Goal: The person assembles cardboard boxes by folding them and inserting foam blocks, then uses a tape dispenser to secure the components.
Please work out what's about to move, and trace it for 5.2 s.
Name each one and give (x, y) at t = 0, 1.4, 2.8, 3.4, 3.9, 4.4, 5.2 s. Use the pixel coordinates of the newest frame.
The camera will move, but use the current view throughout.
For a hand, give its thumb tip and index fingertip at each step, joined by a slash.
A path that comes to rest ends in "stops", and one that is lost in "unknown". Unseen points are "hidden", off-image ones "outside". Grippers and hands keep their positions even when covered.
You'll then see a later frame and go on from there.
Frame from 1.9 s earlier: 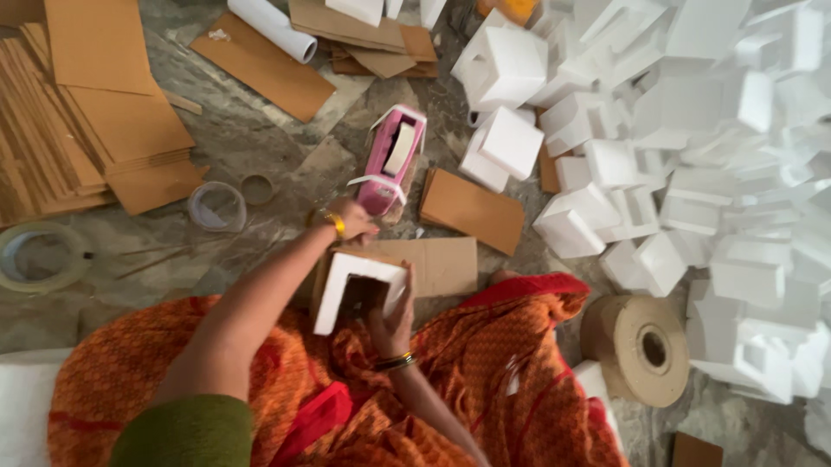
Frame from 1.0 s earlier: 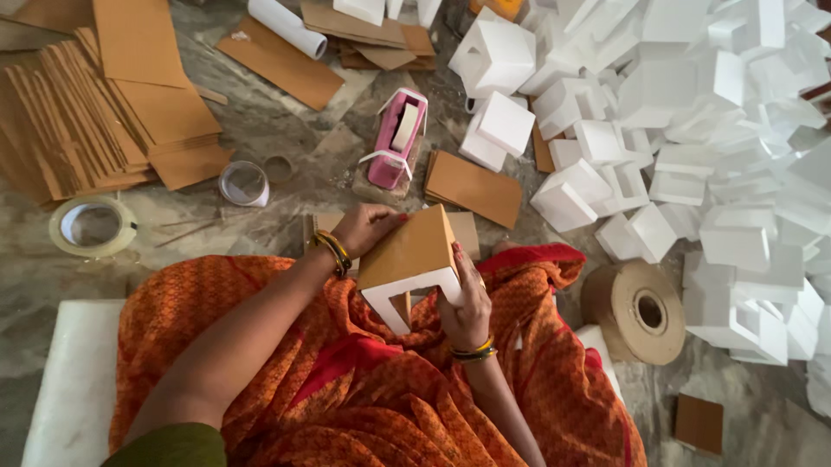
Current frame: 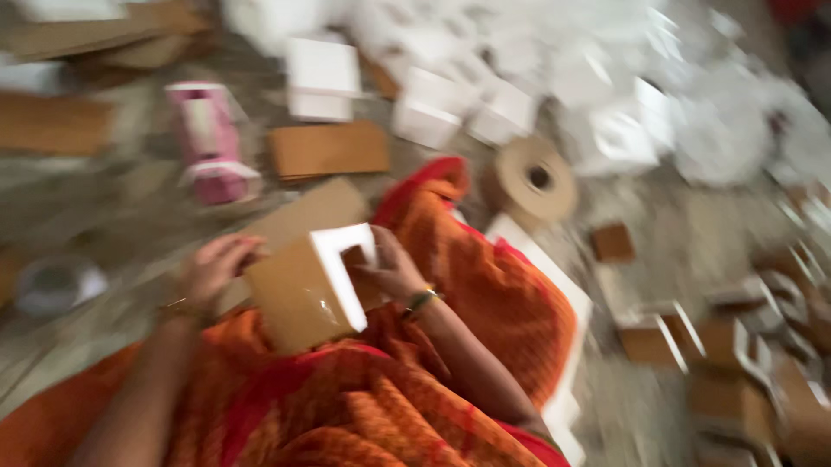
white U-shaped foam block: (426, 108) (426, 108) (343, 97) (271, 232) (299, 240) (318, 234) (280, 249)
long tan corrugated cardboard strip: (286, 231) (286, 231) (286, 231) (286, 231) (252, 263) (259, 251) (244, 267)
left hand: (241, 247)/(255, 246) (210, 249)/(216, 241) (192, 230)/(187, 220) (182, 244)/(180, 236) (190, 268)/(185, 259) (205, 261)/(196, 243) (246, 251)/(218, 225)
right hand: (358, 266)/(361, 228) (561, 244)/(570, 251) (368, 80)/outside (260, 226)/(272, 202) (317, 232)/(333, 212) (337, 228)/(353, 212) (299, 236)/(317, 229)

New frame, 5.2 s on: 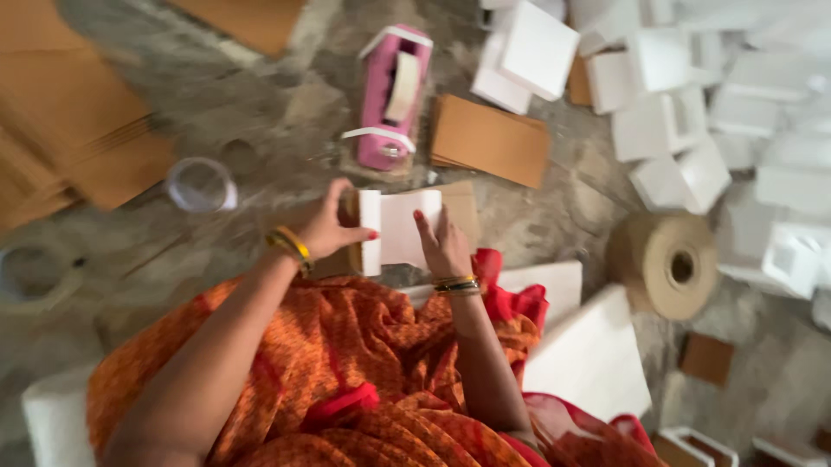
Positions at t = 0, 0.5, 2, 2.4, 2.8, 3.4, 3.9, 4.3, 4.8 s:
long tan corrugated cardboard strip: (355, 233) (348, 227) (396, 279) (403, 278) (403, 277) (401, 274) (397, 276) (401, 277) (405, 277)
stack of short brown cardboard sheets: (490, 140) (490, 140) (480, 138) (473, 127) (505, 120) (500, 125) (532, 231) (511, 219) (503, 218)
left hand: (372, 234)/(345, 184) (369, 230)/(347, 183) (378, 281)/(392, 190) (382, 286)/(400, 191) (383, 287)/(404, 191) (385, 282)/(404, 187) (379, 263)/(404, 189) (384, 284)/(405, 189) (391, 283)/(411, 188)
right hand: (420, 220)/(436, 211) (466, 223)/(483, 216) (500, 154)/(545, 147) (493, 147)/(515, 139) (524, 170)/(537, 161) (522, 172)/(525, 166) (579, 221)/(585, 204) (533, 206)/(557, 168) (518, 210)/(547, 170)

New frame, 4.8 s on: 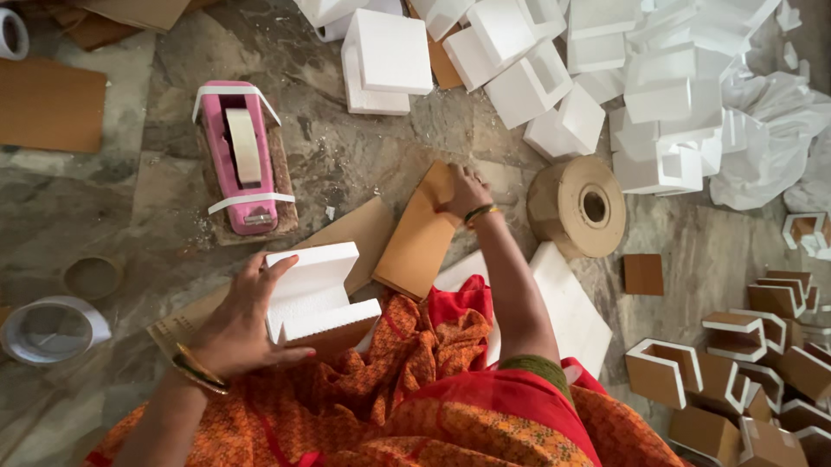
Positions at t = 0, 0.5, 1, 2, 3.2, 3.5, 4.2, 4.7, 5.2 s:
white U-shaped foam block: (318, 296) (318, 296) (311, 304) (312, 300) (316, 305) (311, 301) (315, 295) (313, 299) (292, 306)
long tan corrugated cardboard strip: (331, 340) (328, 342) (324, 350) (327, 346) (332, 352) (324, 343) (329, 343) (327, 345) (355, 379)
stack of short brown cardboard sheets: (421, 231) (443, 209) (420, 193) (429, 213) (422, 229) (440, 188) (445, 188) (398, 213) (398, 213)
creased brown cardboard liner sheet: hidden hidden hidden hidden hidden hidden (484, 171) (484, 191) (307, 306)
left hand: (313, 359)/(298, 253) (309, 360)/(294, 256) (304, 363)/(288, 260) (307, 366)/(285, 256) (309, 363)/(294, 262) (304, 359)/(291, 256) (314, 346)/(296, 251) (309, 348)/(286, 257) (283, 301)/(266, 251)
right hand: (435, 214)/(450, 166) (472, 204)/(494, 179) (408, 258)/(412, 268) (434, 197)/(429, 148) (428, 195)/(441, 168) (436, 168)/(488, 150) (453, 177)/(494, 170) (518, 182)/(478, 165) (297, 356)/(298, 297)

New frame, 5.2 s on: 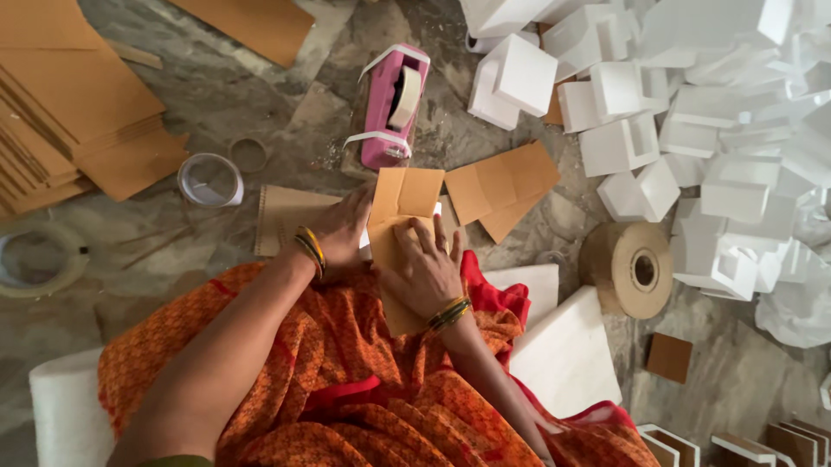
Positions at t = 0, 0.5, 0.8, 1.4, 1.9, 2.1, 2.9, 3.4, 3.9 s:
long tan corrugated cardboard strip: (405, 318) (372, 305) (376, 303) (376, 300) stops
creased brown cardboard liner sheet: (404, 233) (393, 258) (389, 251) (382, 243) (382, 238) (386, 248) stops
left hand: (369, 232)/(379, 184) (377, 231)/(369, 182) (366, 221)/(362, 199) (371, 220)/(362, 197) (370, 219)/(360, 189) (366, 233)/(364, 176) (387, 203)/(379, 201) stops
right hand: (381, 270)/(398, 224) (377, 249)/(388, 225) (378, 246)/(384, 235) (376, 266)/(385, 260) (420, 229)/(422, 225) (416, 227)/(422, 218) (430, 221)/(432, 218) stops

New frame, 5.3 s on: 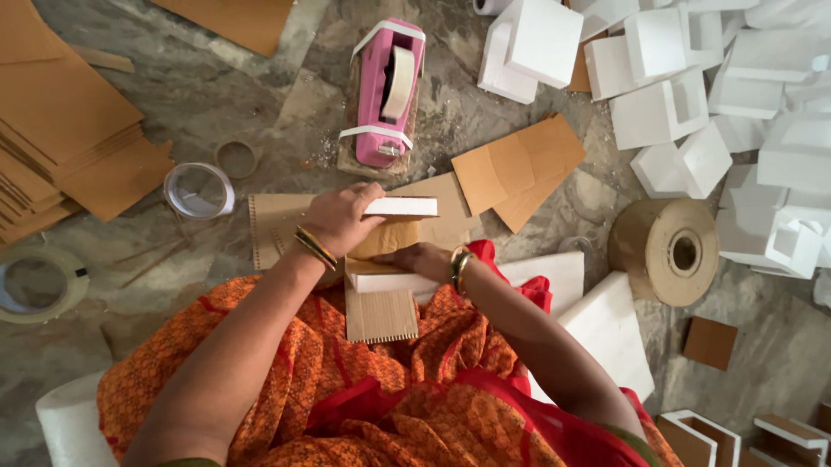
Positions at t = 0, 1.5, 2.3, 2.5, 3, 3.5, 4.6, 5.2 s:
white U-shaped foam block: (392, 243) (397, 238) (370, 235) (367, 225) (366, 218) (369, 220) (373, 231) (388, 227)
long tan corrugated cardboard strip: (382, 306) (386, 304) (353, 302) (347, 296) (342, 290) (347, 292) (350, 295) (370, 295)
creased brown cardboard liner sheet: (387, 241) (397, 238) (369, 238) (371, 230) (366, 218) (371, 219) (373, 231) (386, 226)
left hand: (384, 219)/(380, 197) (388, 221)/(393, 189) (374, 207)/(369, 184) (388, 219)/(378, 171) (381, 198)/(381, 165) (361, 195)/(378, 170) (364, 210)/(385, 187) (370, 114)/(357, 121)
right hand: (398, 262)/(378, 260) (436, 200)/(436, 165) (396, 210)/(401, 185) (390, 199)/(390, 173) (410, 130)/(407, 124) (398, 199)/(396, 207) (403, 185)/(398, 174) (410, 212)/(412, 190)

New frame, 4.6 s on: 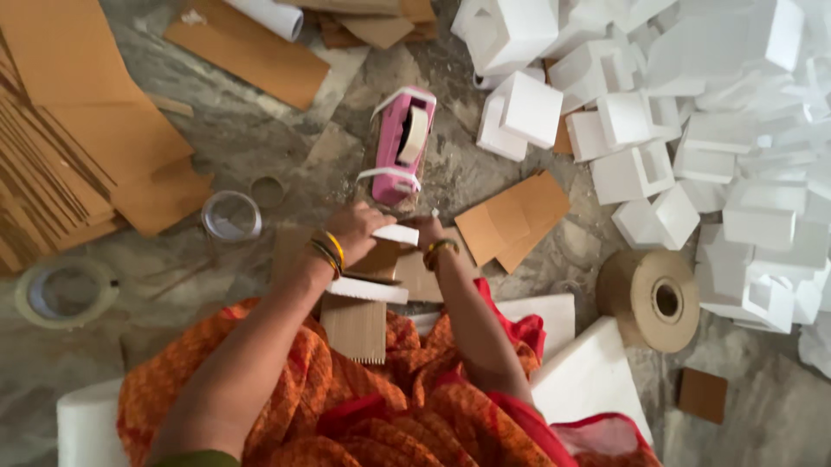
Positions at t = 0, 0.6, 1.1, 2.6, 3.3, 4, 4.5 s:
white U-shaped foam block: (378, 262) (391, 259) (401, 258) (395, 256) (398, 264) (406, 272) (380, 296)
long tan corrugated cardboard strip: (355, 320) (373, 322) (383, 320) (374, 324) (373, 333) (349, 322) (340, 317)
creased brown cardboard liner sheet: (378, 262) (389, 257) (399, 260) (392, 253) (394, 262) (397, 272) (399, 302)
left hand: (371, 241)/(390, 221) (380, 161)/(367, 167) (390, 246)/(385, 244) (364, 246)/(364, 229) (382, 210)/(369, 204) (377, 257)/(350, 191) (383, 253)/(380, 237)
right hand: (404, 223)/(400, 214) (411, 246)/(413, 226) (415, 241)/(417, 224) (421, 244)/(423, 223) (419, 252)/(421, 230) (444, 257)/(447, 235) (404, 267)/(393, 222)

